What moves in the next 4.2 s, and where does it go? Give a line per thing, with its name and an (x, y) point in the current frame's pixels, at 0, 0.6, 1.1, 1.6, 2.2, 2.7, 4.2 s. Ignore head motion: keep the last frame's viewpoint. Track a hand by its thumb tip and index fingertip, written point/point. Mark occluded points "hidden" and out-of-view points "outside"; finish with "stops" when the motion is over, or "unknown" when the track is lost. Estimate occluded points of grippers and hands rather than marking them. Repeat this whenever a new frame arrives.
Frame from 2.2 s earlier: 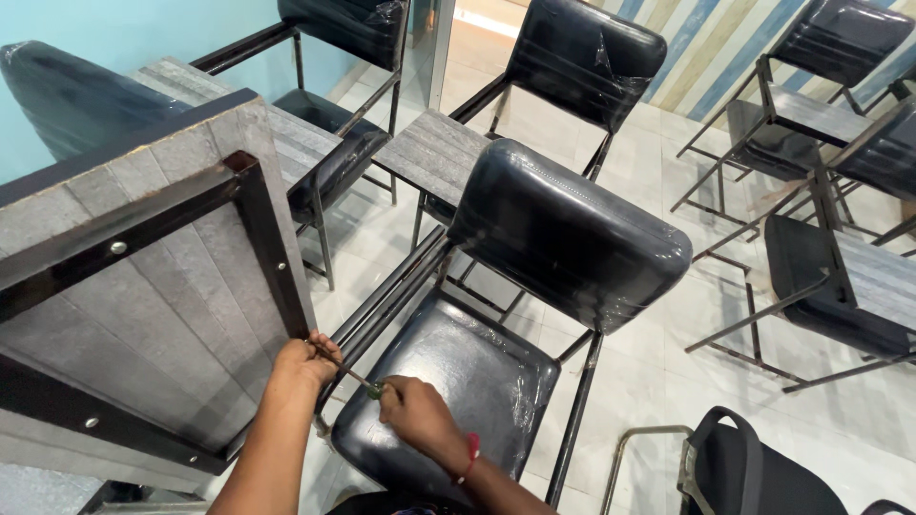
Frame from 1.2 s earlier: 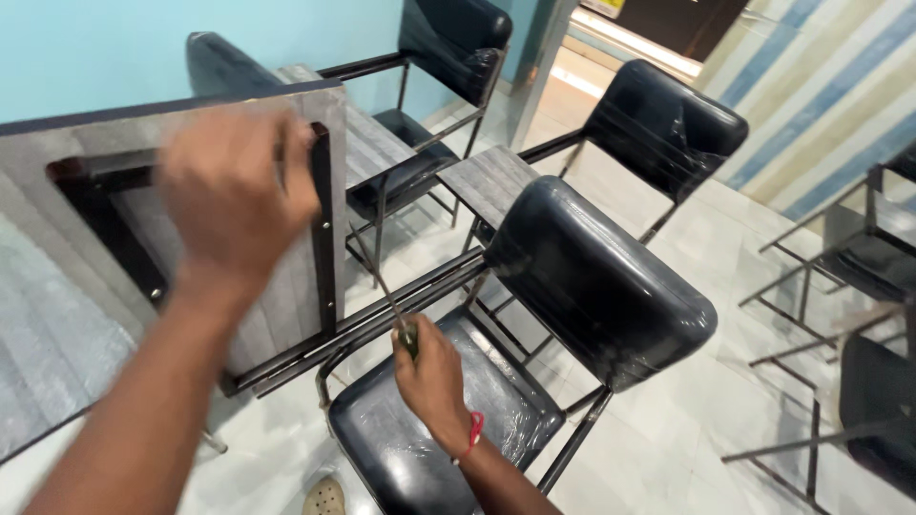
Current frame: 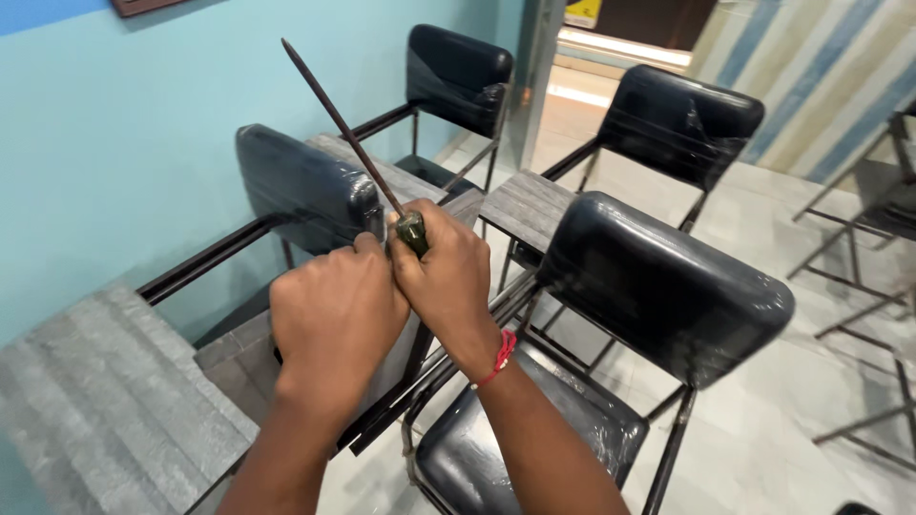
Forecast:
green-handled screwdriver: (394, 205) (406, 213) (460, 288) (515, 342) (589, 439) (647, 510) outside
grey striped folding desk top: (375, 365) (341, 333) (424, 375) (466, 410) outside outside (509, 509)
left hand: (374, 264)/(364, 274) (371, 267)/(367, 277) (445, 332)/(431, 337) (443, 472)/(400, 434) outside outside outside
right hand: (388, 219)/(398, 221) (393, 222)/(402, 226) (455, 306)/(465, 291) (515, 358)/(522, 345) (583, 457)/(597, 445) outside outside

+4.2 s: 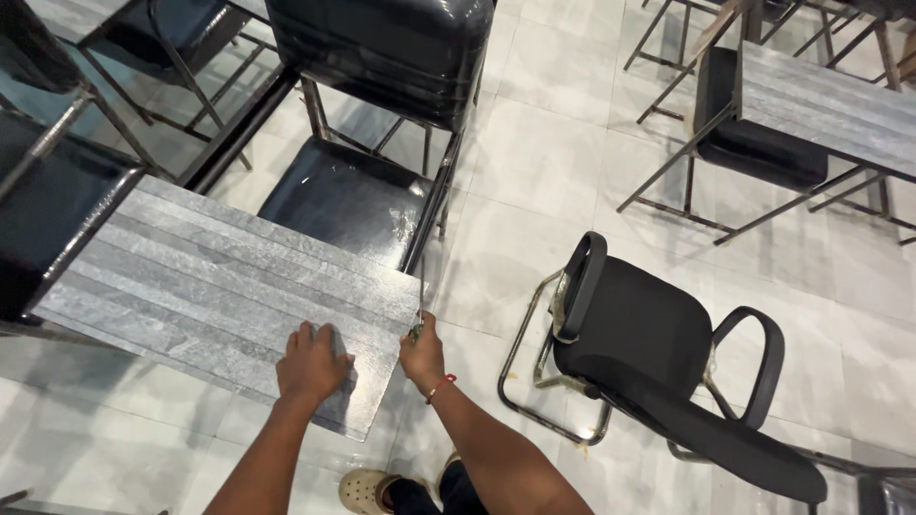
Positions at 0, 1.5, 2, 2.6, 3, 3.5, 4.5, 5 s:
green-handled screwdriver: (421, 309) (339, 314) (340, 312) (334, 307) (355, 281) hidden hidden (320, 234)
grey striped folding desk top: (236, 298) (222, 319) (215, 306) (202, 310) (199, 309) (217, 320) (258, 322) (270, 318)
black padded metal-frame chair: (358, 186) (358, 186) (358, 186) (358, 186) (358, 186) (345, 200) (348, 197) (360, 193)
left hand: (350, 358)/(329, 326) (321, 361)/(252, 317) (313, 355)/(270, 303) (308, 354)/(268, 330) (276, 283)/(273, 249) (261, 281)/(218, 270) (293, 288)/(244, 283) (247, 238)/(236, 234)
right hand: (406, 336)/(419, 313) (342, 344)/(342, 301) (341, 342)/(346, 299) (334, 341)/(338, 300) (347, 287)/(365, 263) (364, 277)/(384, 272) (389, 266)/(404, 253) (300, 245)/(316, 241)

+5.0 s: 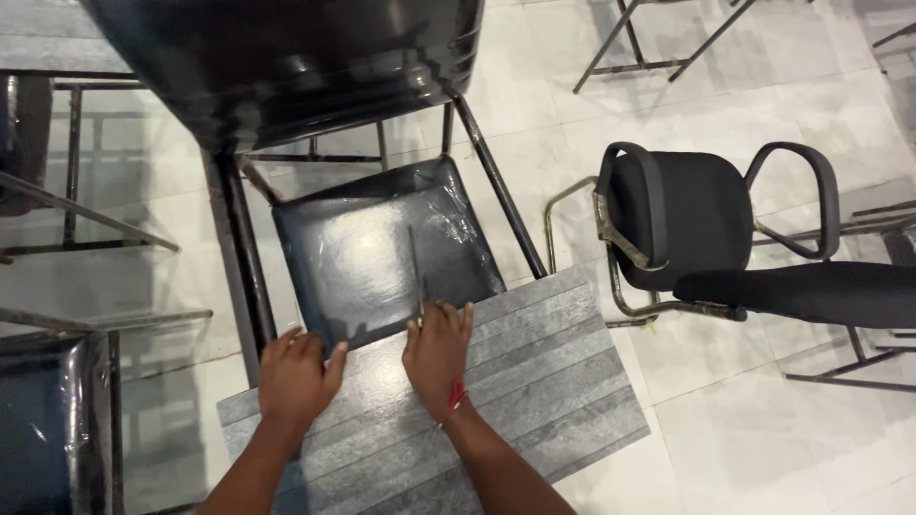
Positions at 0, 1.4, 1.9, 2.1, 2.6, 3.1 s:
green-handled screwdriver: (421, 298) (419, 297) (358, 352) (345, 403) (454, 467) (483, 430)
grey striped folding desk top: (429, 408) (412, 417) (411, 414) (414, 428) (415, 420) (424, 391)
black padded metal-frame chair: (375, 215) (360, 214) (363, 217) (367, 222) (377, 211) (375, 192)
left hand: (343, 342)/(320, 342) (286, 323)/(219, 316) (283, 327)/(250, 324) (291, 326)/(257, 326) (298, 320)/(255, 313) (299, 295)/(247, 284)
right hand: (410, 321)/(421, 306) (407, 312)/(421, 290) (350, 373)/(367, 341) (337, 424)/(351, 394) (426, 477)/(460, 466) (460, 444)/(490, 426)

